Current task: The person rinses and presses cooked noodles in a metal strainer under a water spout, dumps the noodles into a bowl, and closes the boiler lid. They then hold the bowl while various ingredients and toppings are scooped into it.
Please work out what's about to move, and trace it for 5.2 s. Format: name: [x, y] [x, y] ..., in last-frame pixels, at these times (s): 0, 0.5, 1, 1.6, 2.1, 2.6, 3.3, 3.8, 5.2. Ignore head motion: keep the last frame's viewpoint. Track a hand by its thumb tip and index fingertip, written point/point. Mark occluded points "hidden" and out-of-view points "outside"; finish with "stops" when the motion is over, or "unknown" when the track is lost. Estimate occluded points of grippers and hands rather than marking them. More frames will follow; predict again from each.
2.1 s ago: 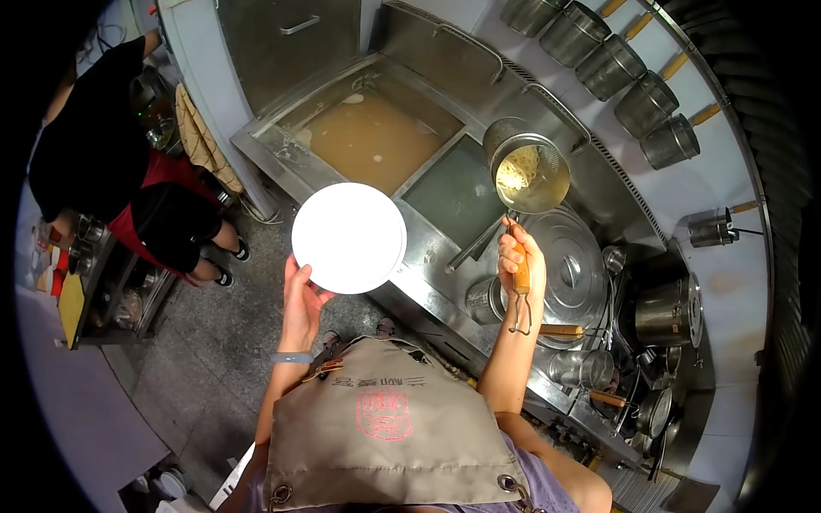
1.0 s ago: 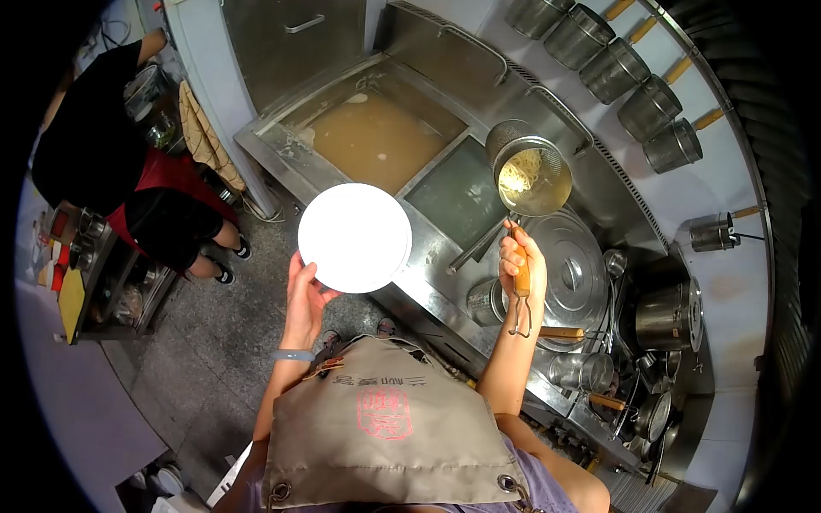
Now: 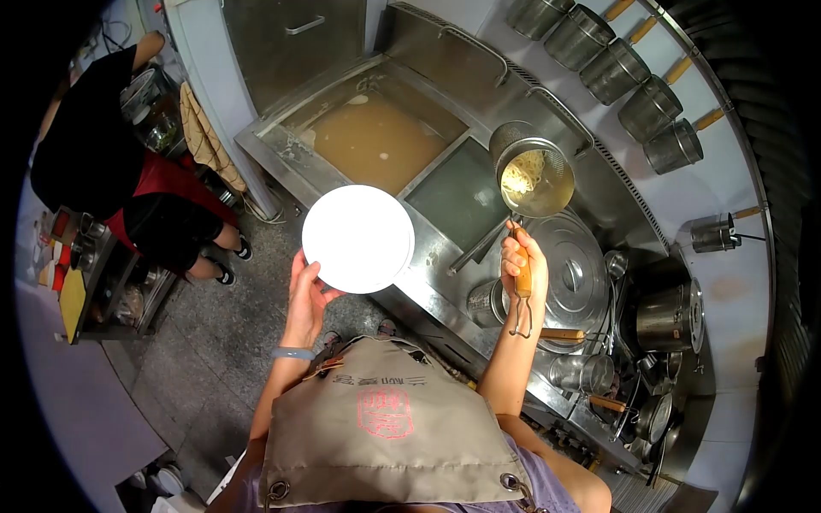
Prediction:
red and white disposable bowl: [358, 239] [359, 239] [361, 238] [362, 237] [362, 236] [374, 235] [431, 233] [397, 216] [362, 192]
metal noodle strainer with wooden handle: [534, 174] [535, 174] [535, 173] [535, 172] [545, 165] [488, 206] [467, 153] [446, 127] [438, 118]
portion of cooked noodles: [522, 173] [523, 173] [524, 171] [525, 169] [533, 165] [482, 203] [433, 224] [395, 223] [357, 200]
left hand: [316, 259]/[317, 240] [317, 258]/[318, 240] [318, 258]/[318, 240] [320, 256]/[320, 239] [320, 255]/[321, 238] [336, 250]/[332, 234] [390, 230]/[391, 215] [357, 218]/[364, 205] [336, 211]/[338, 190]

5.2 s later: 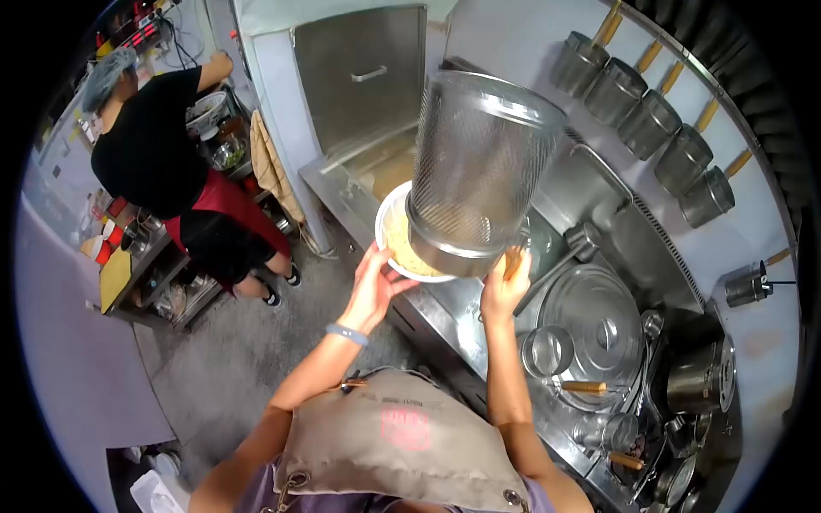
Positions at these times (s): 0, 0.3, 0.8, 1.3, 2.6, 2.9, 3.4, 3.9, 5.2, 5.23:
red and white disposable bowl: [410, 235] [414, 232] [408, 232] [402, 228] [312, 291] [311, 291] [312, 289] [310, 285] [257, 295] [254, 290]
metal noodle strainer with wooden handle: [480, 173] [485, 155] [473, 168] [475, 195] [511, 258] [524, 238] [577, 215] [589, 204] [500, 302] [500, 302]
portion of cooked noodles: [405, 241] [409, 240] [403, 240] [398, 234] [319, 292] [318, 292] [319, 290] [318, 286] [264, 300] [259, 295]
left hand: [386, 248]/[390, 231] [385, 240]/[391, 223] [382, 238]/[389, 222] [385, 243]/[391, 229] [285, 310]/[291, 305] [283, 310]/[290, 306] [283, 311]/[292, 304] [281, 312]/[293, 302] [234, 327]/[246, 312] [231, 326]/[244, 312]
right hand: [493, 255]/[502, 253] [490, 252]/[498, 250] [490, 247]/[495, 245] [489, 262]/[491, 260] [509, 262]/[506, 269] [503, 255]/[504, 263] [533, 245]/[538, 251] [547, 231]/[547, 240] [491, 304]/[467, 289] [475, 296]/[456, 284]

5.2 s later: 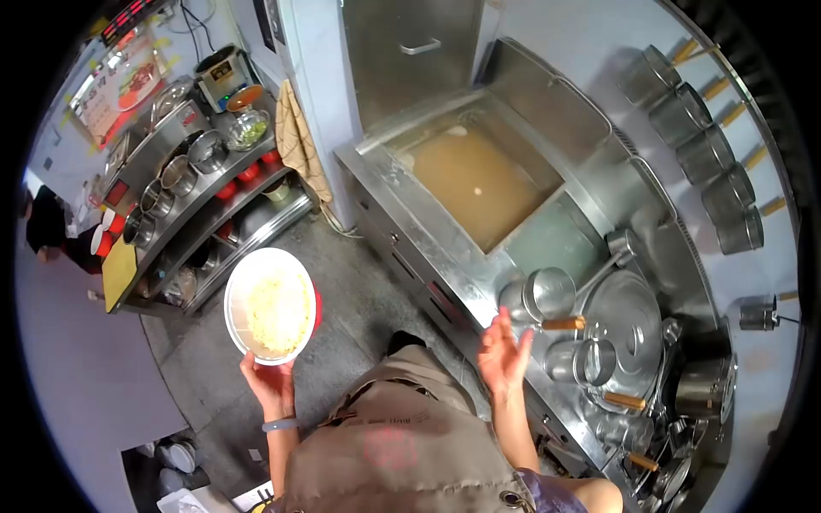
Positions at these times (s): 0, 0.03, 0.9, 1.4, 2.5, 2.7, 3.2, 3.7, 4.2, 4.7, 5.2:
red and white disposable bowl: [271, 307] [266, 301] [194, 264] [191, 249] [204, 228] [209, 224] [208, 228] [218, 215] [218, 234] [212, 278] [405, 476]
portion of cooked noodles: [278, 312] [273, 306] [199, 265] [195, 248] [208, 228] [212, 224] [211, 227] [221, 215] [223, 237] [211, 280] [405, 475]
rectangular steel boiler lid: [413, 54] [413, 54] [404, 40] [407, 41] [440, 85] [452, 111] [472, 157] [467, 166] [457, 153] hidden hidden
left hand: [246, 346]/[259, 325] [243, 345]/[256, 324] [190, 293]/[193, 285] [186, 276]/[190, 269] [195, 254]/[201, 247] [197, 249]/[204, 241] [197, 250]/[202, 244] [205, 234]/[210, 232] [205, 259]/[211, 254] [223, 309]/[220, 316] [452, 460]/[450, 476]
right hand: [533, 320]/[508, 301] [516, 310]/[496, 294] [421, 45]/[422, 48] [424, 47]/[425, 51] [466, 83]/[468, 87] [479, 104]/[479, 111] [492, 154]/[494, 161] [488, 165]/[489, 171] [476, 153]/[477, 156] [308, 147]/[308, 152] [326, 407]/[325, 405]

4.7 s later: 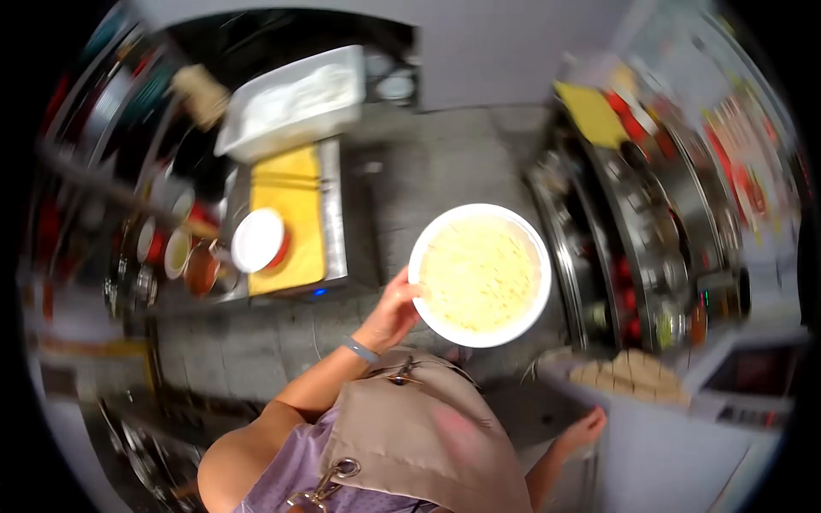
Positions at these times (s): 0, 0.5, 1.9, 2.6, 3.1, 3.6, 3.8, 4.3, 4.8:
red and white disposable bowl: [480, 274] [218, 337] [166, 301] [91, 322] [92, 338] [89, 327] stops
portion of cooked noodles: [478, 273] [219, 338] [166, 303] [93, 321] [94, 338] [90, 327] stops
left hand: [423, 284]/[437, 258] [209, 380]/[208, 359] [158, 315]/[164, 305] [86, 346]/[92, 337] [90, 353]/[94, 347] [85, 341]/[91, 333] stops
right hand: [596, 410]/[593, 407] [318, 303]/[322, 301] [172, 253]/[175, 255] [119, 327]/[121, 317] [113, 321]/[116, 314] [111, 332]/[109, 325] [106, 331]/[105, 326] stops

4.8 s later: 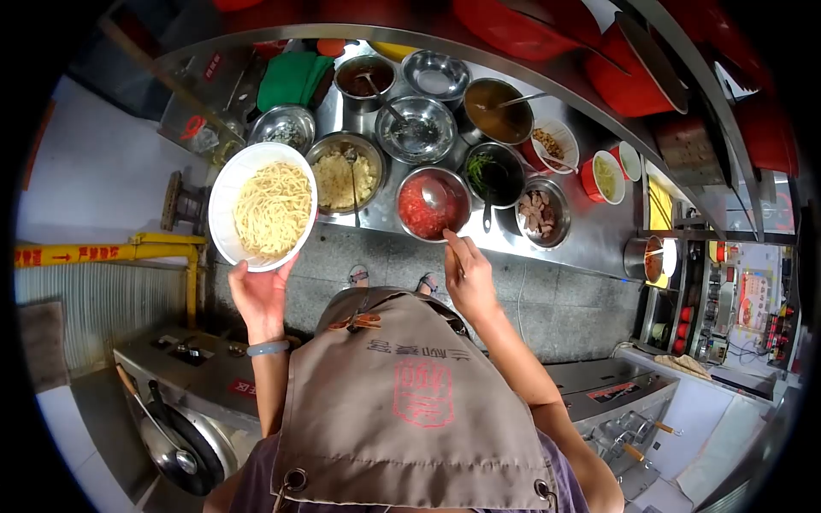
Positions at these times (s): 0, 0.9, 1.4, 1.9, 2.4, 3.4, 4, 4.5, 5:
red and white disposable bowl: [263, 206] [289, 200] [336, 195] [393, 189] [386, 188] hidden [318, 195] [331, 190] [344, 186]
portion of cooked noodles: [272, 209] [295, 204] [337, 201] [377, 196] [372, 191] hidden [319, 200] [330, 196] [340, 192]
long-handled steel ladle: [444, 224] [467, 237] [499, 228] [497, 210] [502, 201] [459, 234] stops
perforated steel skimmer spoon: [488, 206] [488, 206] [488, 206] [488, 206] [488, 206] [488, 206] [518, 196] stops
scoop of chopped tomato: hidden [431, 207] [448, 194] [415, 196] [405, 221] hidden [353, 208] [366, 203] [380, 199]
left hand: [244, 257]/[248, 226] [262, 246]/[270, 221] [292, 221]/[309, 206] [336, 154]/[353, 159] [329, 161]/[348, 163] unknown
right hand: [450, 248]/[448, 231] [505, 253]/[496, 243] [554, 252]/[539, 238] [586, 229]/[561, 214] [595, 228]/[569, 212] [487, 239]/[499, 215] [525, 209]/[526, 197] [547, 196]/[541, 194] [561, 194]/[548, 193]

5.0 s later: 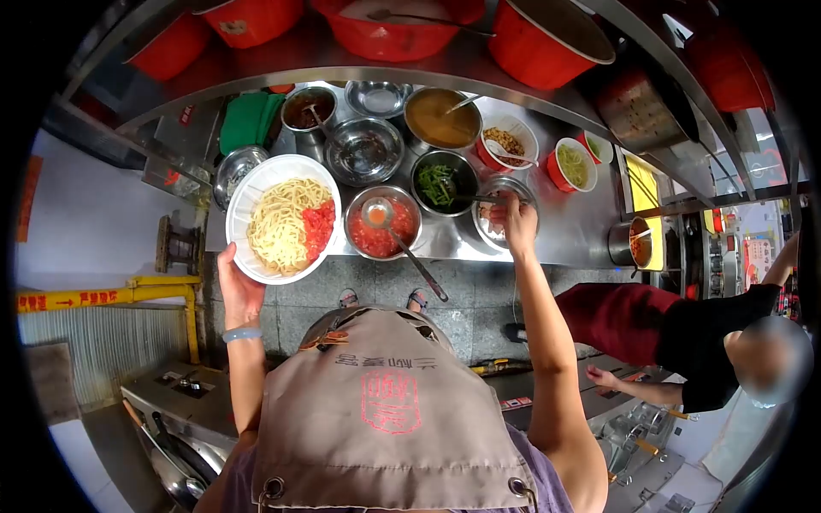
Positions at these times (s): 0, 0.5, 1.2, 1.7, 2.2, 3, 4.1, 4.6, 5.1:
red and white disposable bowl: [283, 219] [296, 216] [317, 210] [321, 209] [323, 208] [348, 197] [409, 199] [388, 188] [339, 205]
portion of cooked noodles: [281, 226] [294, 224] [311, 218] [316, 217] [317, 215] [341, 204] [396, 206] [379, 199] [335, 217]
perforated steel skimmer spoon: [477, 199] [480, 198] [485, 194] [475, 198] [474, 193] [492, 194] [460, 183] [500, 167] [473, 183]
scoop of chopped tomato: [318, 227] [331, 226] [352, 224] [358, 224] [359, 221] [378, 214] [427, 233] [413, 215] [373, 223]
scoop of green vegetables: hidden hidden hidden hidden hidden [445, 185] [403, 165] [373, 158] [319, 180]
left hand: [228, 240]/[250, 222] [239, 233]/[261, 218] [255, 222]/[277, 211] [260, 219]/[281, 208] [260, 220]/[282, 208] [294, 201]/[314, 195] [346, 168]/[367, 174] [326, 177]/[348, 175] [279, 212]/[297, 202]
right hand: [511, 191]/[499, 192] [508, 195]/[500, 193] [520, 191]/[510, 191] [487, 201]/[484, 195] [509, 185]/[496, 189] [547, 198]/[530, 196] [502, 278]/[501, 260] [576, 242]/[559, 219] [515, 203]/[507, 194]

